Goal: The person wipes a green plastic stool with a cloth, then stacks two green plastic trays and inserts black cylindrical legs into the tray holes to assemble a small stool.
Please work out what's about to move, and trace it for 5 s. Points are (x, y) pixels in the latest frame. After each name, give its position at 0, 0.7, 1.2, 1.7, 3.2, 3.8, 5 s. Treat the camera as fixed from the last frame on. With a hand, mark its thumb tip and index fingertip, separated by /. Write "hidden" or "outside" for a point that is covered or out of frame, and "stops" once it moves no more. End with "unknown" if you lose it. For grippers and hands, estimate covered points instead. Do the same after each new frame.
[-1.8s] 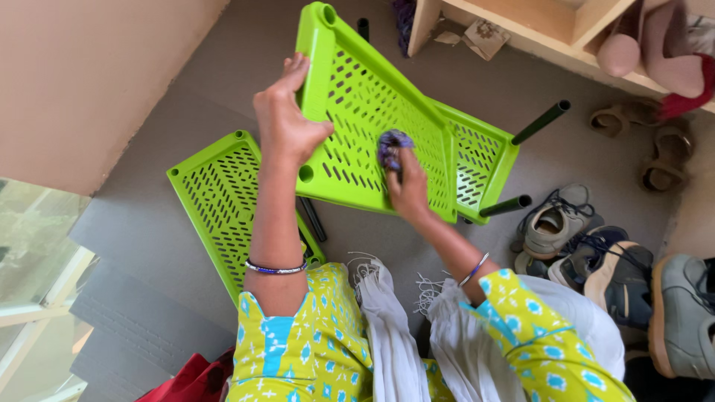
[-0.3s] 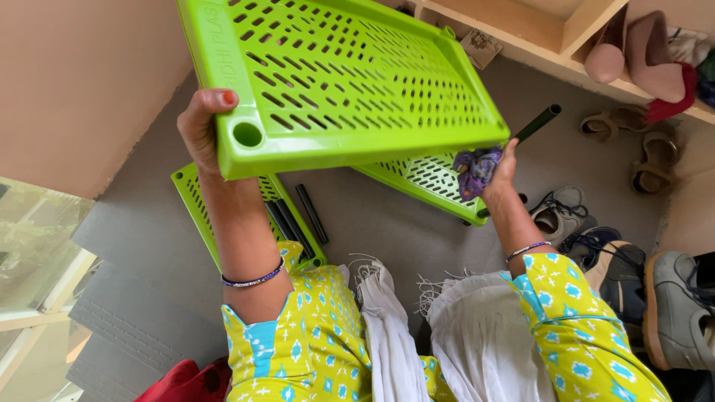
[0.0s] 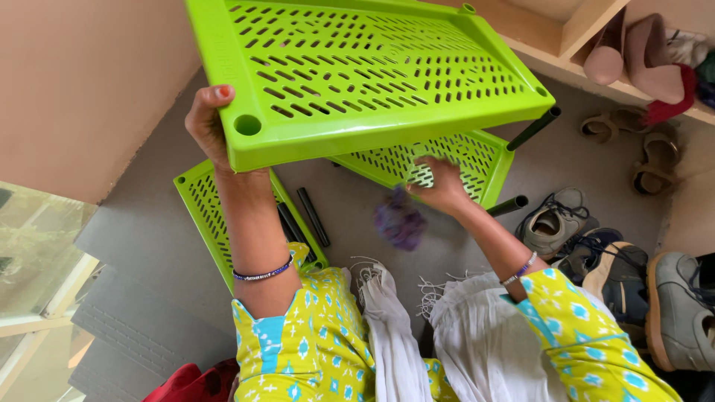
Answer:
green perforated plastic tray: (374, 67) (412, 93) (446, 86) (438, 74) (447, 103) (448, 107) (441, 113)
purple patterned cloth: (399, 221) (385, 234) stops
left hand: (220, 88)/(245, 61) (292, 80)/(318, 53) (301, 81)/(333, 63) (272, 76)/(295, 63) (346, 66)/(327, 40) (347, 77)/(330, 48) (329, 96)/(318, 65)
right hand: (410, 179)/(415, 167) (456, 171)/(443, 131) (459, 186)/(451, 110) (607, 103)/(615, 94) (575, 172)/(561, 173) (569, 174)/(556, 171) (548, 202)/(553, 187)

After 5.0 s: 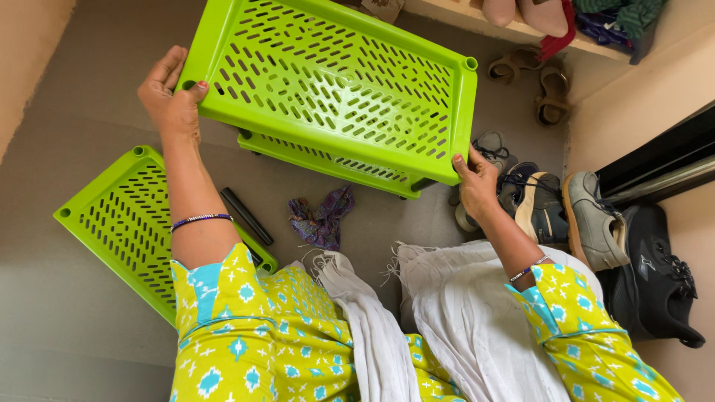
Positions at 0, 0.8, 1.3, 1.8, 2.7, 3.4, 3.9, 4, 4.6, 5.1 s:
green perforated plastic tray: (333, 84) (346, 83) (340, 94) (337, 88) (372, 54) (375, 56) (383, 70) (385, 74) (380, 111) (372, 109)
green tray with black legs: (333, 159) (333, 159) (333, 159) (333, 159) (322, 148) (325, 148) (324, 154) (320, 158) (325, 185) (355, 187)
left hand: (203, 84)/(178, 49) (214, 90)/(195, 57) (192, 82)/(192, 64) (194, 121)/(194, 102) (262, 86)/(256, 83) (247, 89)/(255, 78) (229, 91)/(267, 104) (243, 99)/(268, 100) (243, 141)/(258, 138) (311, 142)/(306, 160)
right hand: (455, 155)/(457, 139) (463, 154)/(465, 139) (303, 174)/(294, 123) (262, 125)/(223, 85) (313, 81)/(256, 30) (321, 96)/(265, 44) (325, 117)/(271, 66) (319, 131)/(273, 77) (296, 174)/(276, 122) (489, 114)/(517, 92)

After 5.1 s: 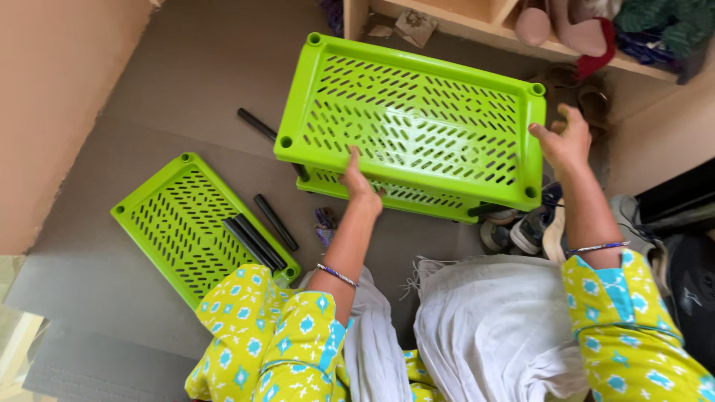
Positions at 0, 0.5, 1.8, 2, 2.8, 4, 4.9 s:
green perforated plastic tray: (413, 121) (390, 112) (330, 93) (333, 87) (325, 98) (316, 99) (356, 110)
green tray with black legs: (391, 195) (383, 191) (393, 189) (374, 191) (366, 200) (334, 218) (330, 223)
left hand: (353, 150)/(345, 167) (369, 151)/(361, 147) (394, 176)/(417, 124) (375, 167)/(403, 118) (356, 192)/(390, 144) (272, 197)/(246, 171) (251, 172)/(259, 173)
right hand: (533, 130)/(563, 109) (503, 154)/(502, 153) (416, 154)/(414, 140) (408, 152)/(404, 140) (400, 175)/(393, 159) (373, 177)/(372, 158) (376, 208)/(365, 187)

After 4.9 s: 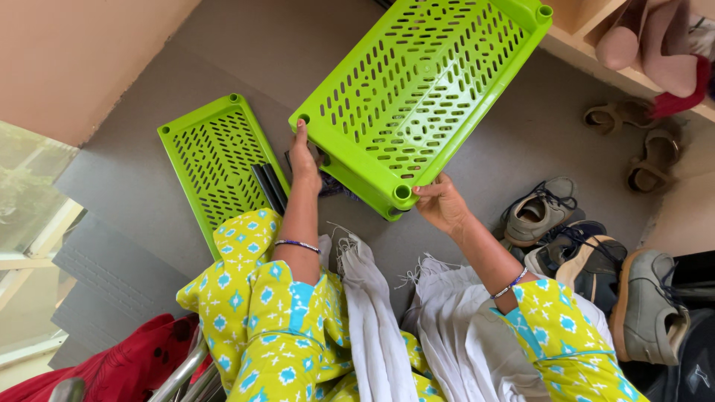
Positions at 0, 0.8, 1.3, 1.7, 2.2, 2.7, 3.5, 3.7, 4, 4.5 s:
green tray with black legs: (363, 192) (357, 183) (353, 179) (353, 182) (355, 180) (356, 181) (351, 179) (350, 180) (347, 174) (352, 185)
left hand: (301, 122)/(308, 126) (404, 210)/(389, 194) (409, 206)/(403, 191) (412, 208)/(405, 190) (411, 209)/(406, 195) (405, 209)/(404, 199) (403, 208)/(401, 195) (406, 205)/(403, 195) (388, 193)/(382, 178) (302, 108)/(304, 124)
right hand: (415, 189)/(410, 165) (418, 181)/(412, 172) (418, 184)/(415, 173) (416, 189)/(412, 179) (420, 185)/(420, 174) (419, 188)/(418, 177) (423, 191)/(427, 183) (419, 188)/(425, 182) (400, 181)/(412, 145) (379, 200)/(380, 162)

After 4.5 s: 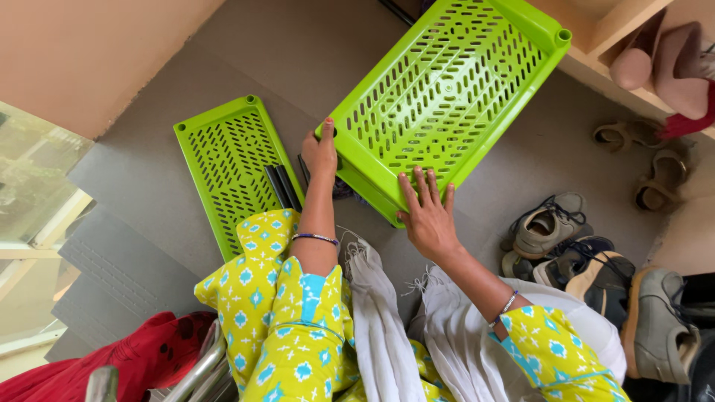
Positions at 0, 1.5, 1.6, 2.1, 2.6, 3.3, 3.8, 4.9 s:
green perforated plastic tray: (447, 95) (444, 97) (442, 97) (441, 95) (442, 94) (442, 93) (444, 92) (448, 111)
green tray with black legs: (374, 198) (374, 198) (374, 198) (374, 198) (374, 198) (374, 198) (374, 198) (442, 191)
left hand: (326, 118)/(326, 133) (320, 152)/(326, 141) (335, 156)/(328, 140) (335, 149)/(330, 137) (338, 157)/(336, 141) (309, 137)/(329, 136) (326, 130)/(333, 136) (342, 130)/(341, 129)
right hand: (399, 213)/(403, 175) (398, 213)/(406, 177) (397, 213)/(405, 176) (397, 212)/(405, 176) (398, 212)/(406, 178) (399, 212)/(406, 178) (399, 210)/(404, 176) (610, 151)/(605, 146)

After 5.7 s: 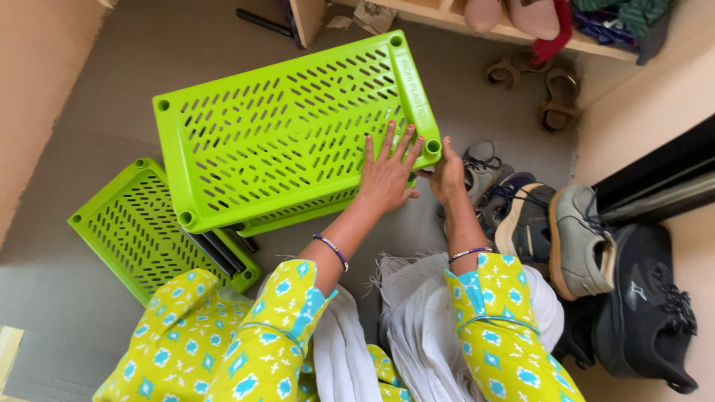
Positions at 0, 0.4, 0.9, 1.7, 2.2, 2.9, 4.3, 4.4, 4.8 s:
green perforated plastic tray: (297, 132) (298, 133) (300, 130) (300, 132) (300, 140) (301, 138) (302, 154) (305, 154) (302, 147)
left hand: (413, 191)/(419, 140) (394, 173)/(422, 143) (393, 175)/(423, 146) (426, 189)/(421, 138) (434, 184)/(436, 142) (442, 184)/(438, 144) (446, 193)/(440, 151) (447, 191)/(441, 150) (413, 201)/(443, 157)
right hand: (448, 138)/(426, 135) (442, 141)/(427, 141) (441, 142)/(422, 145) (436, 155)/(417, 152) (427, 185)/(409, 169) (427, 89)/(423, 82) (413, 77)/(408, 85) (413, 75)/(408, 83) (433, 88)/(424, 95)

